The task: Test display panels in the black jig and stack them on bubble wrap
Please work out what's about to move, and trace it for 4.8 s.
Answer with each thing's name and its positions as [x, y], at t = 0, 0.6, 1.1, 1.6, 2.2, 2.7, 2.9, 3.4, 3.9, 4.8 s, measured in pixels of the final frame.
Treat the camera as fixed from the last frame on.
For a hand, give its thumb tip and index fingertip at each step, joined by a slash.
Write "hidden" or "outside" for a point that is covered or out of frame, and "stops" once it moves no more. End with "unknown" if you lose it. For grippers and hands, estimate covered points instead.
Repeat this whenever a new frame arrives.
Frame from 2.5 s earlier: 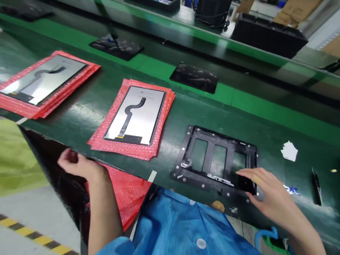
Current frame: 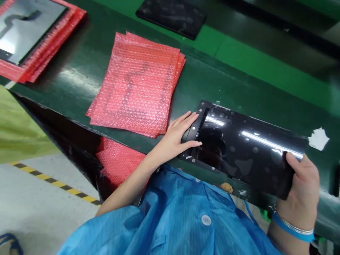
black display panel with silver back: [250, 150] [246, 152] [244, 149] [238, 147] [224, 141] [223, 141] [225, 140] [233, 143] [226, 116] [242, 87]
left hand: [203, 146]/[201, 115] [202, 145]/[204, 120] [203, 146]/[207, 130] [201, 144]/[205, 129] [256, 189]/[262, 172] [255, 144]/[262, 135] [255, 129]/[258, 119] [238, 105]/[238, 93] [216, 73]/[201, 93] [231, 96]/[220, 95]
right hand: [281, 152]/[284, 146] [275, 152]/[279, 149] [274, 149]/[276, 145] [270, 145]/[280, 163] [261, 132]/[285, 139] [273, 128]/[281, 139] [278, 128]/[280, 136] [299, 130]/[285, 144] [291, 136]/[272, 135] [296, 98]/[283, 107]

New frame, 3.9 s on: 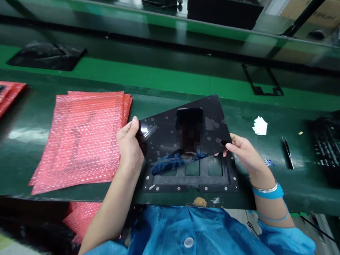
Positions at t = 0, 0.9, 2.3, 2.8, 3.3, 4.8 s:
thin black plastic bezel: [263, 79] [263, 79] [212, 84] [196, 154] [197, 169] [174, 181]
black display panel with silver back: [183, 136] [186, 106] [95, 71] stops
black display panel with silver back: hidden hidden hidden [79, 144] [79, 144] [243, 135]
pink bubble wrap sheet: [82, 140] [82, 140] hidden [64, 225] [92, 219] [92, 219]
left hand: [142, 115]/[141, 131] [160, 128]/[159, 126] unknown
right hand: [223, 142]/[218, 142] [218, 109]/[220, 116] [216, 107]/[214, 92] [225, 171]/[216, 160] [229, 185]/[216, 177] [264, 165]/[263, 141]

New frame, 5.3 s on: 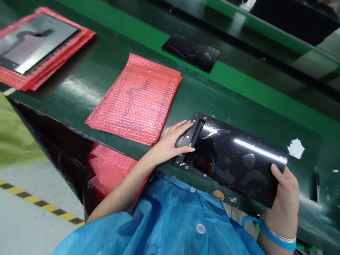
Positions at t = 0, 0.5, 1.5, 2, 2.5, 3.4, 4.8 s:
black display panel with silver back: [237, 161] [234, 158] [231, 154] [220, 150] [217, 150] [227, 150] [251, 115]
left hand: [196, 151]/[194, 124] [195, 154]/[197, 127] [195, 153]/[201, 137] [194, 146]/[199, 134] [243, 197]/[250, 181] [244, 134]/[245, 126] [225, 117]/[215, 115]
right hand: [268, 165]/[269, 157] [259, 161]/[262, 157] [257, 156]/[260, 153] [263, 146]/[267, 161] [250, 141]/[266, 149] [271, 136]/[265, 149] [289, 136]/[269, 143]

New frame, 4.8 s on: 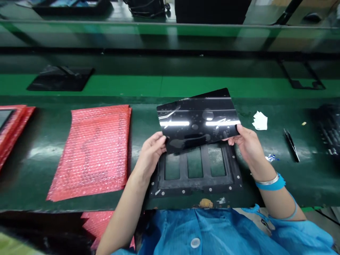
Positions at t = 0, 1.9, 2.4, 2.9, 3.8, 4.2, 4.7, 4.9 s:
thin black plastic bezel: [301, 74] [301, 74] [301, 74] [255, 68] [182, 173] stops
black display panel with silver back: [198, 120] [106, 97] stops
black display panel with silver back: hidden [98, 148] [98, 148] [98, 148] [104, 141] [88, 141] [58, 142] [143, 137]
pink bubble wrap sheet: [93, 152] hidden hidden [103, 227] stops
right hand: [236, 124]/[229, 135] [229, 89]/[228, 88] [248, 85]/[252, 79] [248, 87]/[256, 77] [233, 184]/[216, 175] [226, 184]/[214, 173] [218, 180]/[208, 167] [196, 185]/[174, 181]

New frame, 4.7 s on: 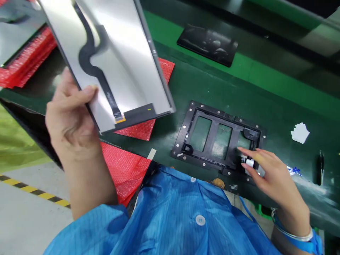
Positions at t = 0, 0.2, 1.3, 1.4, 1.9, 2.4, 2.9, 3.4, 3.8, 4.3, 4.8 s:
black display panel with silver back: [106, 57] [185, 93] [242, 139] [240, 142] [235, 145] [233, 145] [234, 144] [218, 140] [210, 140] [212, 137] [219, 139]
left hand: [110, 90]/[96, 74] [184, 106]/[179, 96] [187, 130]/[184, 109] [191, 137]/[188, 112] [193, 144]/[194, 117] [193, 143]/[196, 125] [193, 142]/[197, 126] [202, 142]/[207, 128] [243, 185]/[250, 171] [235, 137]/[239, 122] [239, 118]/[240, 110]
right hand: [244, 164]/[239, 149] [233, 157]/[236, 140] [279, 137]/[278, 136] [272, 138]/[272, 137] [261, 139]/[261, 138] [258, 139]/[258, 137] [258, 137]/[258, 138] [263, 128]/[268, 141] [250, 130]/[268, 133] [264, 124]/[269, 133] [282, 121]/[268, 138]

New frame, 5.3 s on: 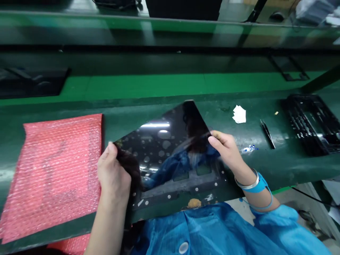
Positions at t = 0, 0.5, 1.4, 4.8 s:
thin black plastic bezel: [288, 68] [288, 68] [288, 68] [235, 69]
black display panel with silver back: [165, 147] [163, 140] [177, 124] [123, 79]
left hand: [117, 140]/[120, 144] [116, 141]/[118, 146] [149, 157]/[149, 152] [27, 167]/[22, 177]
right hand: [209, 136]/[213, 147] [214, 137]/[222, 154] [215, 125]/[208, 140] [223, 81]/[228, 76]

